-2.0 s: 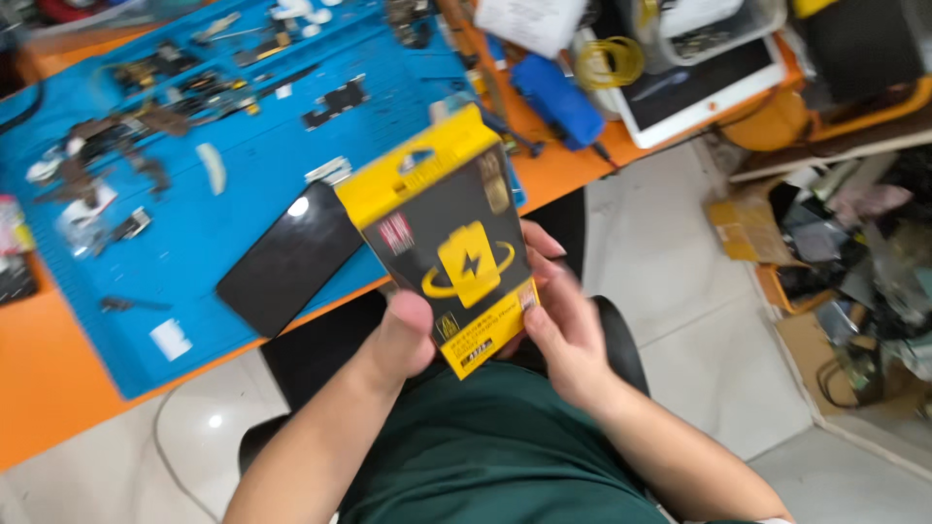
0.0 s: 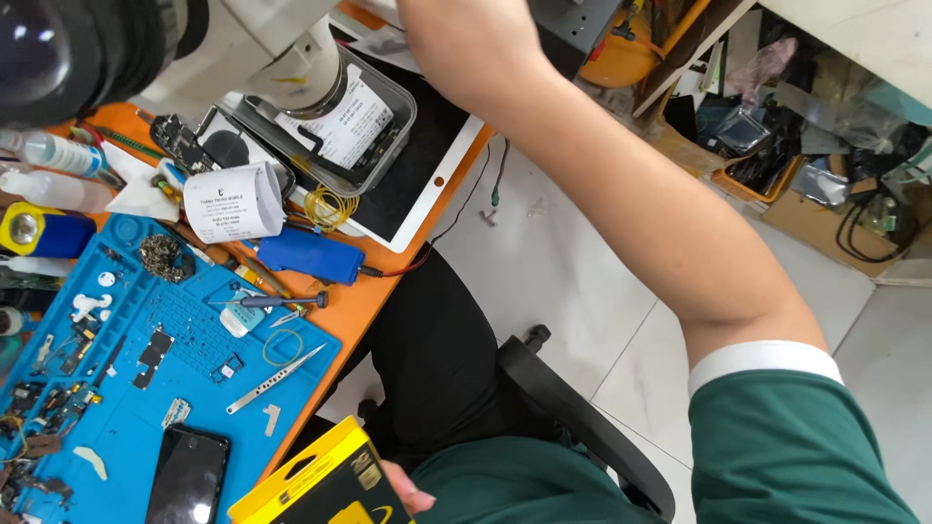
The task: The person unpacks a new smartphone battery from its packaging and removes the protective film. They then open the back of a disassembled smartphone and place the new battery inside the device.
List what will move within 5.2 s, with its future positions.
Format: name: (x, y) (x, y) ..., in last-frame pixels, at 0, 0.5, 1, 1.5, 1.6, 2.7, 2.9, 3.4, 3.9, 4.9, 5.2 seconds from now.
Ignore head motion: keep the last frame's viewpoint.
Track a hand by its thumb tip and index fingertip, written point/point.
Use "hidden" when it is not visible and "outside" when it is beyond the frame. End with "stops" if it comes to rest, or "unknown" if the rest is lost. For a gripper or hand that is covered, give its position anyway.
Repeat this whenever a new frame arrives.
yellow and black battery box: hidden (486, 265) outside (417, 90) (417, 90) hidden hidden hidden hidden hidden hidden
white battery box: hidden (510, 30) (507, 8) (419, 355) (390, 435) outside outside outside outside outside outside
right hand: (457, 24)/(449, 42) (538, 16)/(563, 45) (568, 41)/(565, 31) (473, 387)/(470, 354) (409, 413)/(405, 399) outside outside outside outside outside outside

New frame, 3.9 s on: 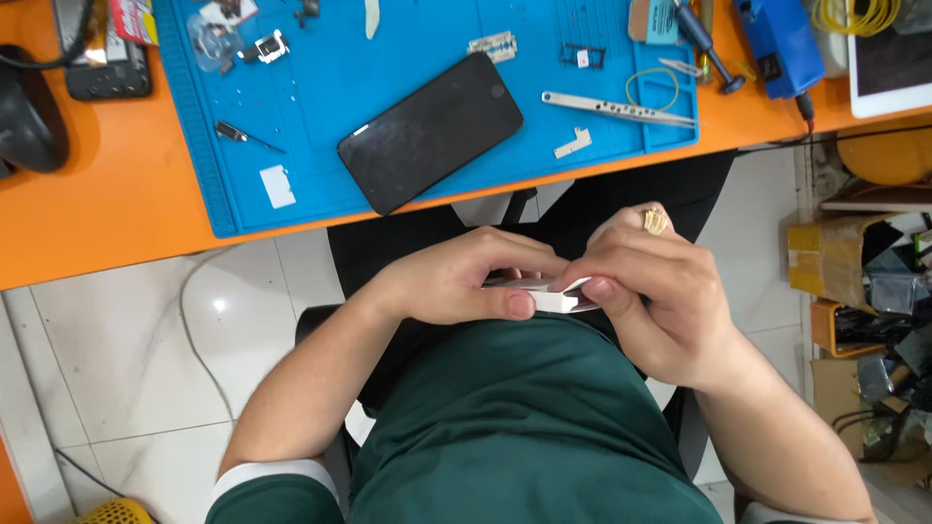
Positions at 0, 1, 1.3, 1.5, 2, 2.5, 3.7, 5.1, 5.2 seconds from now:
white battery box: (542, 295) (516, 340) (512, 336) (504, 340) (512, 304) (460, 185) (559, 343) (721, 292) (713, 299)
clear plastic tray: hidden hidden (570, 400) (602, 427) (666, 320) (478, 304) (589, 463) (794, 292) (778, 300)
blue adhesive strip sheet: hidden hidden hidden (603, 399) (647, 330) (468, 275) (571, 407) (512, 286) (512, 284)
black phone battery: hidden hidden hidden hidden (661, 339) (478, 289) (564, 414) (520, 297) (519, 294)
left hand: (530, 308)/(581, 294) (521, 392)/(570, 336) (503, 395)/(560, 306) (501, 399)/(549, 301) (485, 274)/(558, 317) (400, 261)/(511, 183) (527, 496)/(592, 394) (510, 289)/(497, 269) (509, 288)/(495, 268)
right hand: (593, 283)/(561, 285) (580, 363)/(591, 365) (589, 384)/(606, 381) (608, 408)/(637, 399) (757, 290)/(809, 266) (484, 383)/(505, 365) (581, 409)/(589, 406) (766, 321)/(797, 301) (757, 320)/(805, 320)

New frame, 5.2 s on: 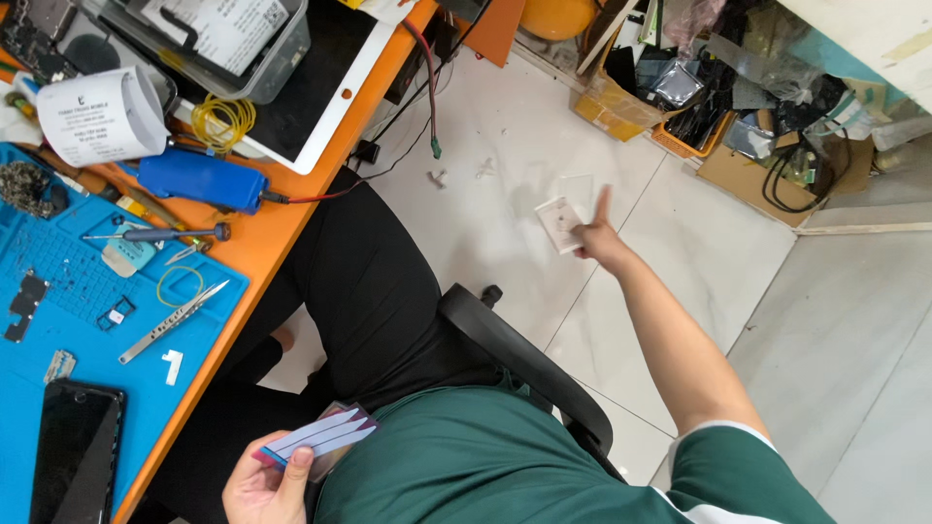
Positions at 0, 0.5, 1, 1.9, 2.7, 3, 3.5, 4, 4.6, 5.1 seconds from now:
white battery box: (561, 224) (690, 33) (638, 89) stops
blue adhesive strip sheet: (317, 437) (307, 431) (293, 399) (269, 337) (242, 446) (255, 449) (251, 449) (209, 485) outside outside
black phone battery: (332, 437) (325, 438) (308, 377) (195, 462) (199, 485) (209, 488) (173, 506) outside outside outside
left hand: (309, 449)/(295, 438) (299, 437)/(287, 429) (270, 411)/(252, 395) (204, 492)/(176, 462) (206, 511)/(199, 460) (215, 501)/(202, 466) outside outside outside outside/(168, 520)
right hand: (576, 227)/(612, 190) (638, 133)/(627, 118) (362, 315)/(325, 301) (303, 332)/(295, 329) (206, 437)/(201, 443) (226, 450)/(222, 451) (206, 439)/(230, 407) (212, 461)/(176, 480) (209, 492)/(231, 467) outside

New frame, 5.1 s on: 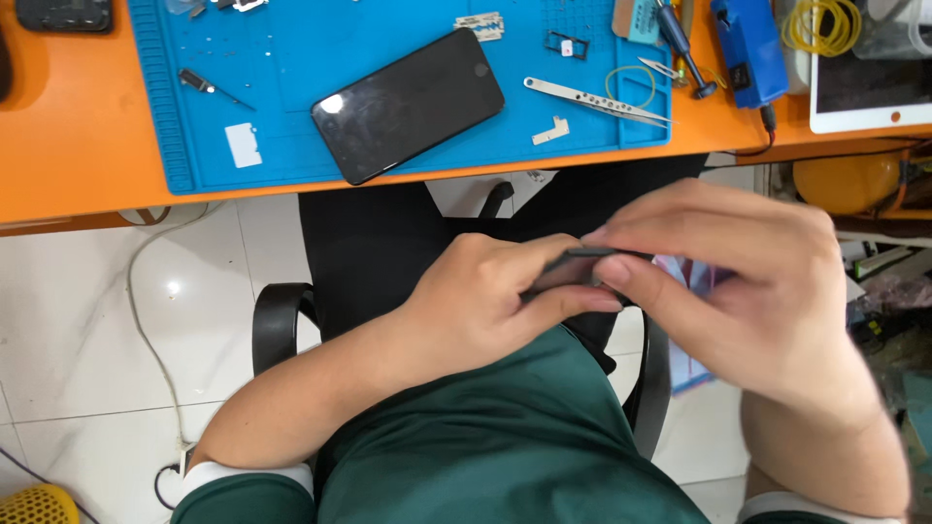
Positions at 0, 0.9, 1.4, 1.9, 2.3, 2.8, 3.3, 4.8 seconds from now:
blue adhesive strip sheet: (690, 327) (702, 315) (655, 340) (647, 289) (643, 287) (611, 297) (588, 277) hidden
black phone battery: (582, 269) (553, 288) (536, 284) (573, 237) (586, 226) (551, 231) (527, 215) (552, 277)
left hand: (605, 306)/(605, 276) (591, 287)/(596, 285) (546, 221)/(571, 273) (556, 243)/(603, 202) (567, 255)/(602, 190) (536, 241)/(574, 172) (508, 236)/(553, 170) (408, 343)/(527, 281)
right hand: (600, 254)/(601, 248) (617, 255)/(589, 250) (603, 290)/(612, 231) (603, 217)/(623, 189) (606, 213)/(622, 227) (581, 231)/(579, 236) (537, 232)/(558, 224) (596, 285)/(581, 268)

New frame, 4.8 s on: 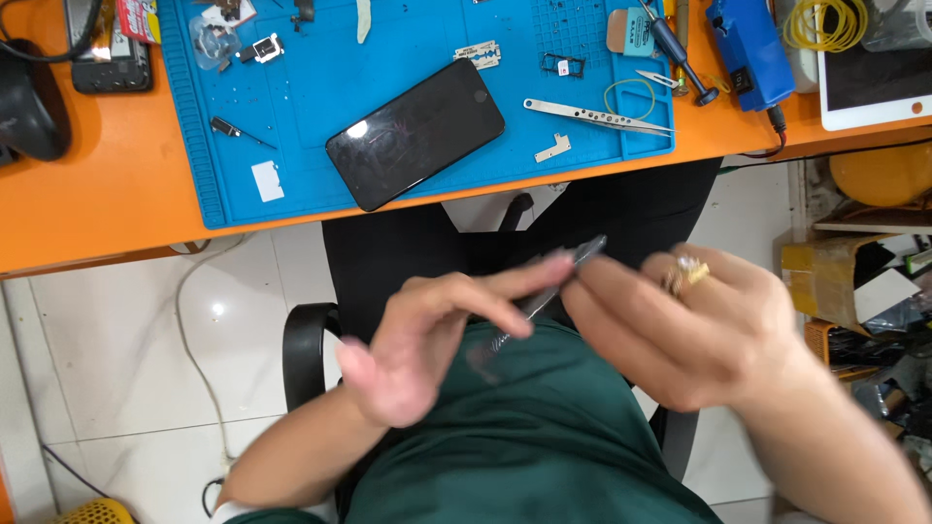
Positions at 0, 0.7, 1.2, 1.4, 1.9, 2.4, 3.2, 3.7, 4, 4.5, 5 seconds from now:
blue adhesive strip sheet: hidden hidden hidden (569, 347) (603, 396) (623, 411) (604, 345) (627, 417) (619, 417) (689, 428) (908, 385)
black phone battery: (546, 295) (536, 373) (527, 331) (504, 262) (572, 234) (566, 254) (572, 266) (555, 295) (534, 312) (515, 335) (482, 355)
clear plastic wrapper piece: hidden hidden hidden hidden hidden (573, 243) (584, 256) (563, 316) (553, 349) (566, 341) (855, 349)
left hand: (409, 365)/(523, 301) (528, 385)/(560, 378) (518, 330)/(535, 309) (486, 267)/(489, 225) (542, 298)/(568, 223) (540, 290)/(568, 272) (535, 309)/(554, 264) (522, 323)/(540, 311) (503, 332)/(528, 325) (494, 349)/(509, 360) (465, 367)/(481, 381)
right hand: (589, 302)/(577, 285) (547, 402)/(551, 395) (545, 364)/(561, 352) (501, 361)/(557, 326) (550, 294)/(558, 317) (553, 310)/(572, 346) (538, 330)/(566, 301) (554, 327)/(574, 371) (562, 356)/(586, 391) (594, 345)/(634, 370) (830, 315)/(801, 338)

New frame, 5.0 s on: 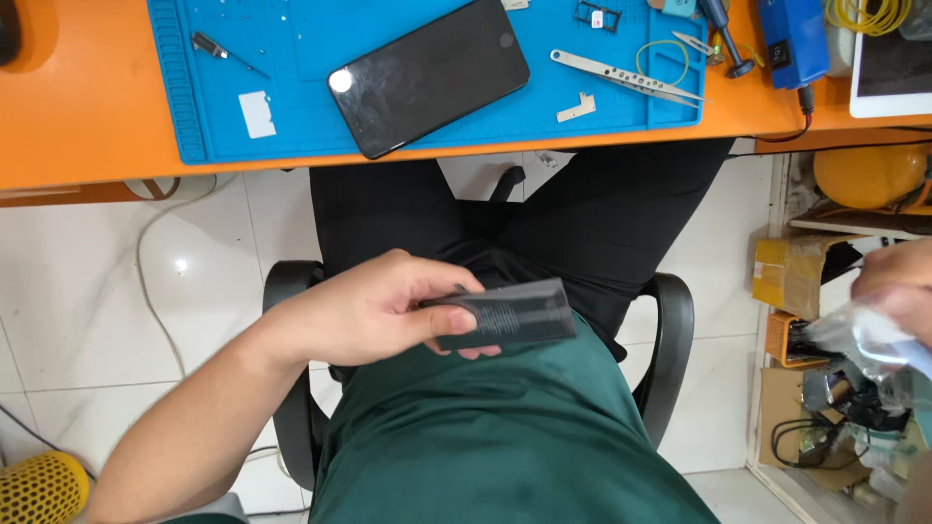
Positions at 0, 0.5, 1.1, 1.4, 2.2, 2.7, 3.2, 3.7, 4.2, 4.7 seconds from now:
blue adhesive strip sheet: (910, 371) (674, 362) (703, 356) (686, 355) (696, 354) (717, 363) (747, 377) (823, 361) (701, 304) (741, 292)
black phone battery: (498, 316) (612, 253) (608, 268) (619, 255) (629, 244) (653, 232) (695, 247) (594, 122) (584, 63) (553, 87)
clear plastic wrapper piece: (862, 335) (653, 305) (669, 293) (658, 305) (679, 286) (682, 297) (718, 323) (824, 229) hidden hidden
clear protective film: (510, 306) (636, 240) (604, 262) (625, 238) (670, 193) (675, 179) (723, 278) (761, 281) hidden hidden
left hand: (480, 327)/(495, 343) (564, 247)/(573, 275) (600, 235)/(622, 290) (629, 289)/(617, 189) (610, 250)/(611, 155) (623, 215)/(635, 189) (629, 290)/(635, 288) (529, 177)/(560, 192) (517, 148)/(569, 131) (502, 143)/(555, 137)
right hand: (844, 300)/(808, 321) (682, 268)/(654, 279) (674, 253)/(668, 280) (681, 245)/(681, 274) (695, 239)/(685, 256) (709, 247)/(694, 256) (767, 267)/(742, 287) (831, 267)/(809, 276) (718, 273)/(718, 276) (802, 219)/(766, 231)

